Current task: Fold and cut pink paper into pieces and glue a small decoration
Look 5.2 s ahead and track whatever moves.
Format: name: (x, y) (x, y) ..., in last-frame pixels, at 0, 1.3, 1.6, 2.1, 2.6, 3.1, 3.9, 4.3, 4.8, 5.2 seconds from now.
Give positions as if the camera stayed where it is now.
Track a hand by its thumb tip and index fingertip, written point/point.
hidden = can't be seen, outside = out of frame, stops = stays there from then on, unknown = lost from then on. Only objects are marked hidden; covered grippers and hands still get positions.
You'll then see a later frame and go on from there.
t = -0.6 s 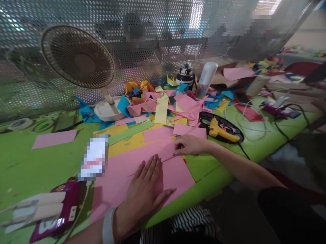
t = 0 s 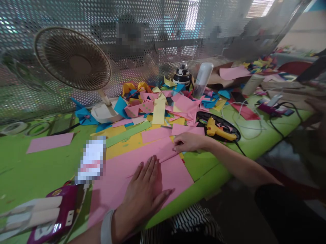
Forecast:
folded pink paper: (159, 152) (158, 153) (158, 153) (152, 158) (153, 161) (146, 162) (160, 157) (156, 158) (148, 162) (148, 162)
left hand: (170, 194)/(162, 162) (171, 195)/(162, 162) (171, 196)/(161, 163) (172, 196)/(160, 165) (161, 207)/(147, 171) (142, 177)/(136, 168) (158, 168)/(146, 179) (161, 167)/(149, 177) (137, 178)/(119, 193) (136, 166)/(127, 180)
right hand: (175, 150)/(180, 151) (176, 154)/(181, 153) (177, 154)/(181, 153) (162, 193)/(155, 162) (176, 187)/(168, 156) (161, 165)/(163, 161) (180, 164)/(189, 159) (160, 170)/(172, 165) (162, 170)/(173, 165) (162, 168)/(172, 164)

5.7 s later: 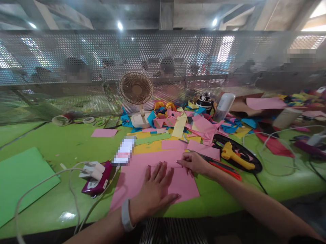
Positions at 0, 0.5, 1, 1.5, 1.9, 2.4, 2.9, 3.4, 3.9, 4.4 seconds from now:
folded pink paper: (166, 159) (167, 158) (170, 156) (175, 152) (175, 152) (177, 150) (171, 148) (167, 149) (170, 153) (172, 159)
left hand: (176, 198)/(175, 170) (187, 195)/(178, 166) (192, 190)/(180, 162) (189, 186)/(181, 162) (187, 185)/(180, 162) (187, 177)/(181, 155) (170, 156)/(171, 160) (164, 151)/(163, 158) (166, 155)/(163, 165) (169, 159)/(164, 169)
right hand: (178, 163)/(184, 166) (179, 161)/(185, 164) (181, 154)/(186, 159) (195, 139)/(198, 146) (188, 148)/(189, 150) (185, 161)/(185, 161) (177, 161)/(179, 162) (178, 151)/(180, 155) (178, 150)/(178, 153) (175, 159)/(178, 160)

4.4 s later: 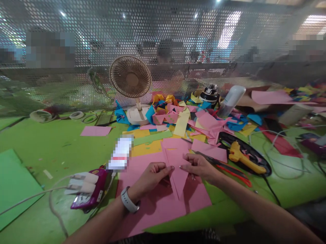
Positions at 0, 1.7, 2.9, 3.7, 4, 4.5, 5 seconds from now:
folded pink paper: (177, 166) (173, 164) (173, 160) (171, 157) stops
left hand: (174, 168)/(169, 178) (169, 167)/(168, 168) (170, 168)/(172, 171) (170, 163)/(161, 151) (171, 165)/(168, 164) (172, 165)/(168, 165) (170, 165)/(168, 167)
right hand: (182, 168)/(184, 167) (183, 170)/(178, 165) (185, 169)/(185, 168) (181, 165)/(180, 167) (182, 164)/(182, 166) stops

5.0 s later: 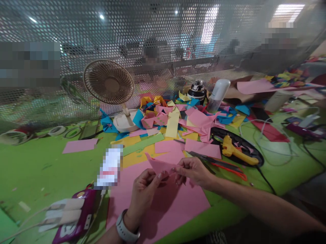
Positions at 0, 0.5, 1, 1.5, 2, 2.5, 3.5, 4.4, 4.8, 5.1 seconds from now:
folded pink paper: (164, 164) (161, 173) (161, 172) (166, 175) (165, 174) (164, 174) (168, 176) (167, 176) (168, 175) (164, 176)
left hand: (163, 174)/(161, 176) (170, 180)/(162, 171) (168, 179)/(160, 168) (173, 185)/(166, 174) (169, 182)/(164, 171) (170, 188)/(164, 168) (166, 178)/(167, 176) (160, 173)/(159, 176) stops
right hand: (175, 170)/(177, 174) (174, 175)/(177, 178) (176, 172)/(180, 173) (176, 186)/(179, 189) (180, 172)/(183, 176) (175, 180)/(183, 184) (178, 172)/(172, 161) (182, 190)/(171, 196) (179, 196)/(170, 200) (184, 192)/(172, 191)

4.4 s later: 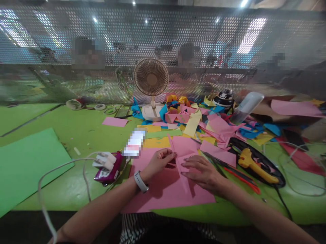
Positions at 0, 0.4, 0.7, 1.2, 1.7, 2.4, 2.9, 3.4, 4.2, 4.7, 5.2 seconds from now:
folded pink paper: (182, 159) (183, 158) (180, 158) (185, 156) (178, 144) (177, 142) (171, 132) (171, 132) (171, 136) stops
black-handled scissors: hidden hidden hidden hidden (198, 139) (198, 139) (198, 139) (198, 139) (202, 145) (205, 139) (204, 131)
small pink paper rectangle: (219, 153) (219, 153) (219, 153) (219, 153) (219, 153) (219, 153) (219, 153) (215, 151) (212, 161) (218, 154) (218, 154)
left hand: (177, 154)/(175, 158) (177, 154)/(175, 158) (178, 154)/(176, 158) (181, 157)/(178, 162) (173, 148)/(170, 152) (173, 147)/(170, 150) (165, 139)/(164, 140) (165, 140)/(164, 143) (167, 142)/(165, 146) stops
right hand: (192, 174)/(183, 175) (190, 177)/(182, 177) (194, 174)/(186, 169) (191, 156)/(199, 166) (220, 158)/(222, 162) (236, 158)/(234, 159) (229, 151)/(225, 149) (208, 139)/(210, 143) (213, 151)/(209, 146) (214, 143)/(209, 137) (204, 137)/(204, 130)

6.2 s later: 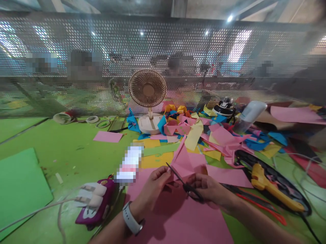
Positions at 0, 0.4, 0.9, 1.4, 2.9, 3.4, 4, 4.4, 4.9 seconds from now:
folded pink paper: (181, 162) (181, 163) (189, 176) (191, 175) (168, 164) stops
black-handled scissors: (185, 184) (190, 191) (211, 168) (218, 166) (191, 192) stops
left hand: (174, 171)/(174, 176) (175, 171)/(174, 177) (181, 179)/(177, 188) (187, 191)/(186, 188) (168, 171)/(172, 179) (167, 173)/(172, 180) (168, 173)/(174, 180) (167, 174)/(173, 181) (167, 175)/(172, 182)
right hand: (190, 195)/(188, 185) (195, 210)/(193, 205) (199, 176)/(204, 168) (203, 174)/(211, 169) (188, 206)/(196, 203) (188, 201)/(196, 204) stops

